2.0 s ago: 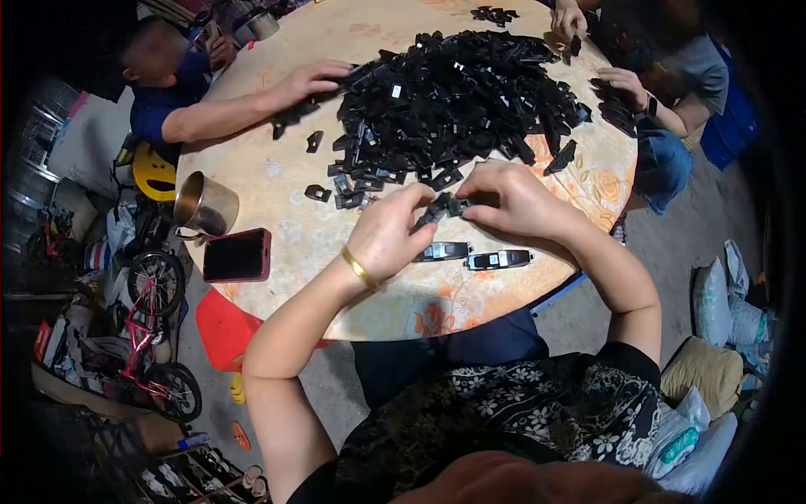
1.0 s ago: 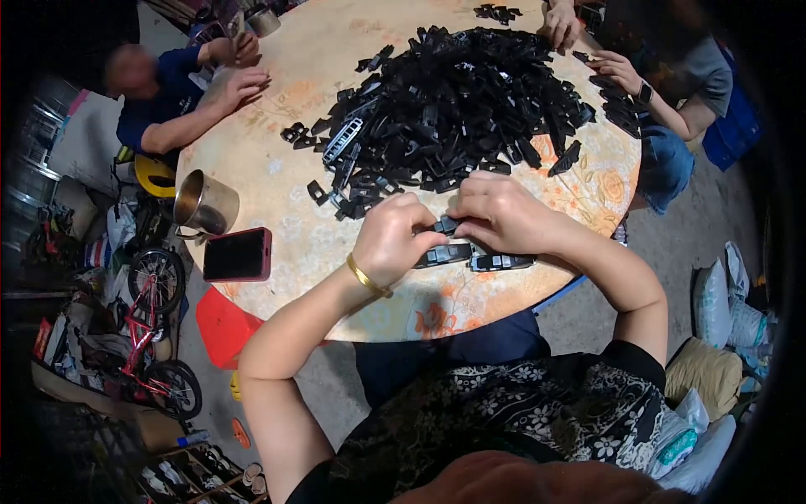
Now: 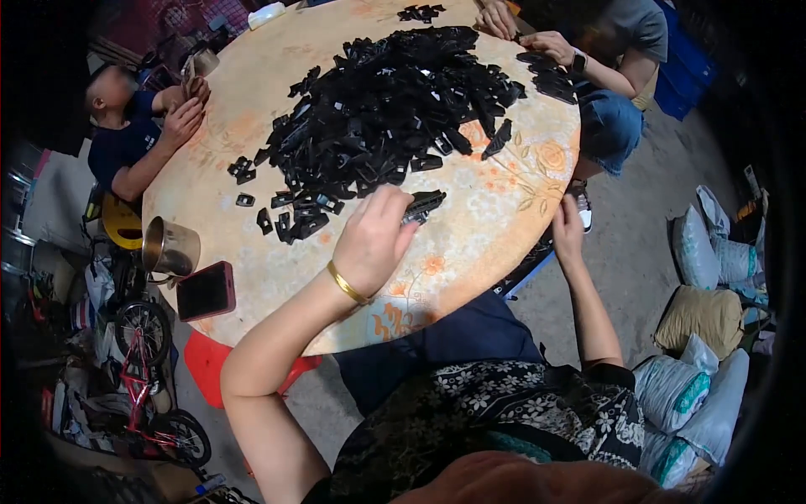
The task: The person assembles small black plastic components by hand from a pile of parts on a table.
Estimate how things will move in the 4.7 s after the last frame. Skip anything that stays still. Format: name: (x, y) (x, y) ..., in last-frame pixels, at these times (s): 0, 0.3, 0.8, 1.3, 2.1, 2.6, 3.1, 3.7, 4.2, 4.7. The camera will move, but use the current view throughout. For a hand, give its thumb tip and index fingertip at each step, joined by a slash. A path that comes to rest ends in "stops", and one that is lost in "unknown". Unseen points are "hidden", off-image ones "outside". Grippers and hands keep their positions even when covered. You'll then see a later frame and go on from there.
long black plastic body: (419, 209) (431, 220) (424, 238) (429, 244) (432, 239) (428, 258) stops
long black plastic body: (424, 198) (398, 204) (355, 215) (355, 215) (355, 215) (355, 215) (395, 219) (405, 220) (407, 222) (413, 249)
small black plastic cover: hidden hidden hidden (457, 214) (458, 224) (438, 256) hidden hidden hidden hidden
small black plastic cover: hidden hidden hidden hidden hidden hidden (405, 171) (441, 195) (432, 219) hidden
left hand: (413, 225)/(408, 201) (418, 237)/(415, 231) (419, 259)/(422, 227) (418, 253)/(419, 233) (421, 260)/(412, 250) (420, 266)/(403, 243) (392, 243)/(384, 234) (397, 238)/(392, 223) (403, 240)/(397, 227) (306, 150)/(296, 149)
right hand: (549, 207)/(555, 193) (554, 206)/(556, 201) (432, 183)/(423, 169) (468, 228)/(464, 202) (471, 239)/(466, 219) (453, 257)/(452, 240) (421, 179)/(410, 166) (451, 212)/(453, 187) (447, 229)/(449, 215) (396, 203)/(385, 186)

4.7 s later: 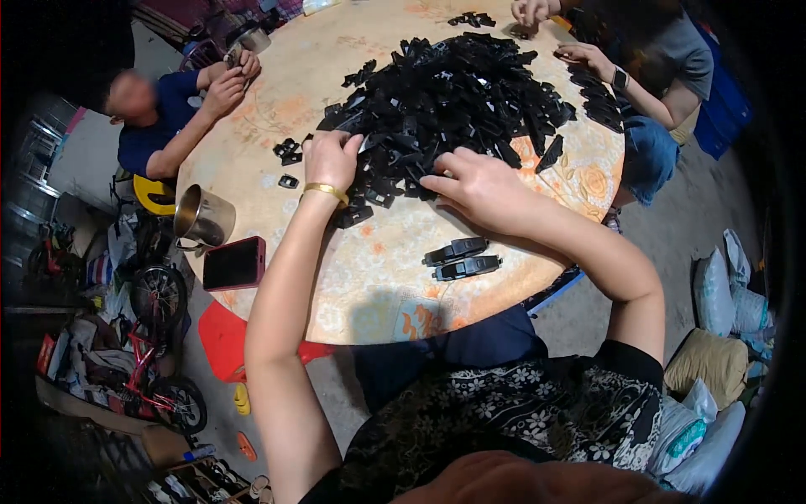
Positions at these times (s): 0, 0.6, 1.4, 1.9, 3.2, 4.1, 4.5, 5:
long black plastic body: hidden (442, 205) (450, 216) (445, 224) hidden hidden hidden hidden
long black plastic body: hidden hidden hidden hidden (453, 231) (468, 240) (472, 238) (477, 250)
small black plastic cover: hidden (457, 177) (466, 209) (455, 221) hidden hidden hidden hidden
left hand: (357, 140)/(347, 137) (423, 230)/(427, 219) (438, 228)/(443, 210) (437, 236)/(429, 222) (434, 206)/(431, 208) (460, 251)/(460, 232) (459, 252)/(455, 236) (433, 141)/(429, 125)
right hand: (443, 204)/(434, 186) (464, 188)/(449, 167) (483, 223)/(474, 203) (472, 227)/(460, 210) (554, 214)/(557, 197) (493, 239)/(489, 229) (499, 246)/(491, 221) (462, 196)/(459, 171)

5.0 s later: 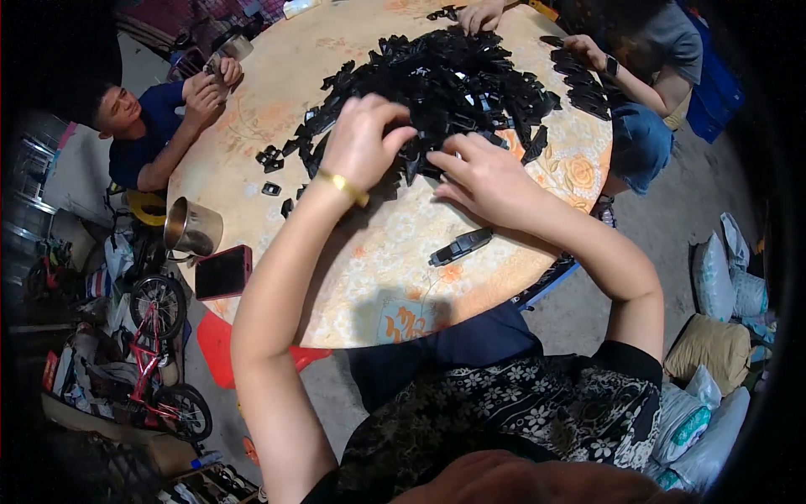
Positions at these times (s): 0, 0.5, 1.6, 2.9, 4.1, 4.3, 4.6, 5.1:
long black plastic body: hidden hidden hidden (351, 150) (429, 241) (438, 239) (443, 243) (452, 265)
small black plastic cover: hidden (459, 186) (445, 220) hidden hidden hidden hidden hidden
small black plastic cover: hidden hidden hidden hidden (463, 205) (456, 238) (461, 241) hidden
left hand: (409, 140)/(405, 123) (364, 134)/(358, 122) (423, 242)/(412, 229) (322, 165)/(345, 148) (417, 236)/(426, 209) (429, 247)/(427, 229) (438, 259)/(429, 242) (407, 126)/(385, 117)
right hand: (442, 194)/(438, 168) (465, 180)/(459, 169) (458, 228)/(449, 210) (570, 219)/(574, 202) (475, 222)/(472, 202) (470, 247)/(464, 223) (472, 256)/(463, 236) (477, 182)/(464, 163)

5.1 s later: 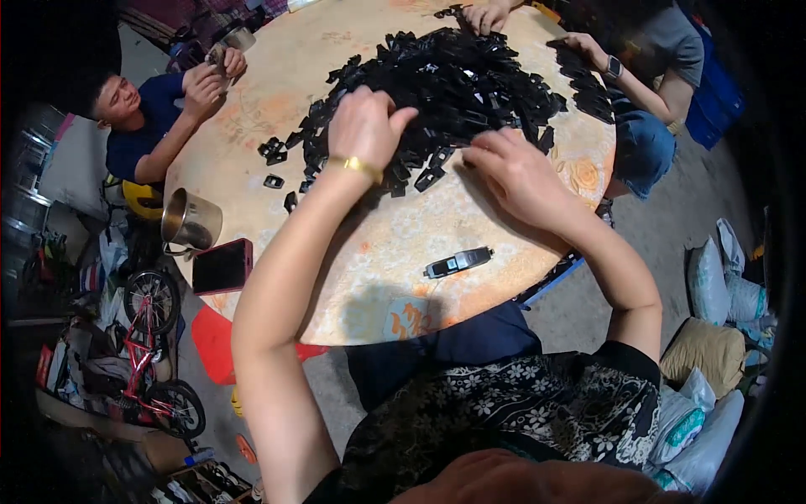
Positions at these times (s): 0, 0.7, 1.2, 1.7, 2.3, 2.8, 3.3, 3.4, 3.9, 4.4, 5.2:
long black plastic body: hidden (413, 202) (414, 221) (432, 228) (441, 243) (441, 243) (441, 243) (441, 243) (441, 243) (403, 247) hidden
long black plastic body: hidden hidden hidden hidden hidden hidden (376, 204) (387, 221) (406, 228) hidden hidden
small black plastic cover: hidden (498, 200) (475, 216) (457, 219) hidden hidden hidden hidden hidden hidden hidden
small black plastic cover: hidden hidden hidden hidden hidden (442, 186) (426, 194) (425, 201) (425, 219) hidden hidden
left hand: (412, 122)/(390, 113) (388, 188)/(397, 178) (441, 244)/(429, 225) (423, 241)/(413, 229) (401, 104)/(381, 112) (360, 108)/(353, 109) (393, 223)/(380, 182) (401, 228)/(392, 204) (395, 242)/(386, 229) (394, 209)/(385, 202) (355, 106)/(345, 92)
right hand: (482, 180)/(469, 161) (508, 210)/(503, 192) (488, 227)/(483, 208) (472, 230)/(464, 211) (427, 200)/(415, 182) (453, 191)/(443, 176) (436, 208)/(420, 184) (437, 212)/(421, 189) (440, 229)/(426, 209) (445, 295)/(416, 237) (559, 249)/(568, 226)

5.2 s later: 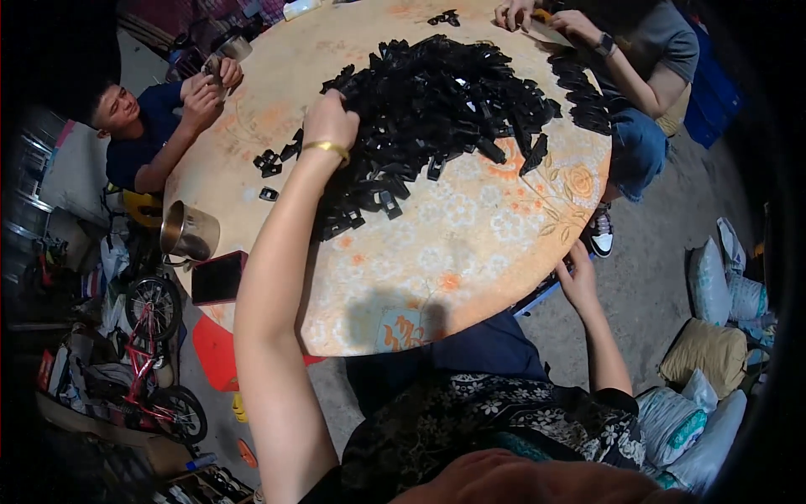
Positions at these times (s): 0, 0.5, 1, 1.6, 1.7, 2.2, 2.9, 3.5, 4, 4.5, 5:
long black plastic body: hidden (439, 229) (430, 242) (439, 249) (433, 247) (444, 258) stops
long black plastic body: hidden hidden hidden hidden hidden hidden hidden (409, 227) (417, 250) stops
small black plastic cover: hidden hidden (473, 190) (471, 217) (461, 239) (454, 255) hidden hidden hidden hidden hidden
small black plastic cover: hidden hidden hidden hidden hidden hidden (438, 185) (435, 218) hidden hidden hidden
left hand: (349, 116)/(339, 102) (411, 246)/(428, 223) (410, 243)/(437, 225) (440, 261)/(432, 235) (428, 261)/(418, 238) (433, 268)/(426, 251) (350, 115)/(336, 111) (402, 245)/(391, 232) (394, 202)/(377, 197) (322, 119)/(318, 118) (334, 127)/(322, 117)
right hand: (556, 256)/(565, 233) (478, 184)/(465, 164) (483, 200)/(469, 182) (480, 236)/(478, 214) (477, 249)/(472, 229) (458, 257)/(455, 243) (447, 192)/(438, 175) (450, 227)/(441, 209) (429, 223)/(418, 206) (423, 193)/(421, 178) (434, 203)/(429, 185)

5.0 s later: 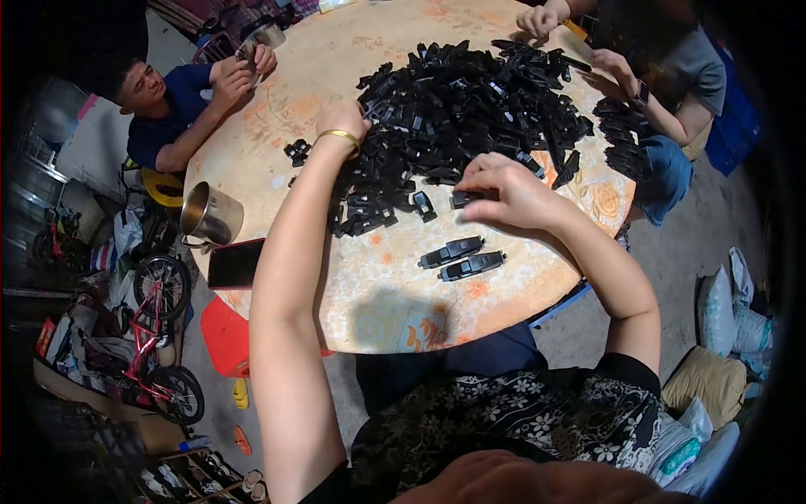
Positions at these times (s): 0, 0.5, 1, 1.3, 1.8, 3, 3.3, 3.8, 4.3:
long black plastic body: (472, 266) (472, 266) (472, 266) (472, 266) (472, 266) (472, 266) (472, 266) (454, 282) (577, 278)
long black plastic body: (451, 252) (451, 252) (451, 252) (451, 252) (451, 252) (451, 252) (451, 252) (439, 272) (576, 264)
long black plastic body: hidden (419, 208) (433, 224) (431, 226) (451, 267) (451, 267) (451, 267) (441, 263) (576, 250)
long black plastic body: hidden hidden hidden hidden hidden (406, 250) (430, 233) (431, 250) (580, 238)
small black plastic cover: (463, 198) (460, 195) (451, 214) (438, 223) hidden hidden hidden hidden hidden
left hand: (368, 123)/(357, 112) (393, 206)/(400, 201) (418, 234)/(418, 218) (423, 239)/(419, 225) (386, 143)/(371, 150) (391, 252)/(402, 232) (418, 245)/(409, 231) (423, 258)/(418, 250) (425, 216)/(383, 163)
right hand: (466, 208)/(463, 190) (465, 208)/(456, 182) (466, 224)/(454, 204) (448, 235)/(438, 215) (418, 220)/(426, 196) (452, 235)/(438, 215) (457, 233)/(445, 212) (458, 300)/(424, 244) (556, 282)/(585, 238)

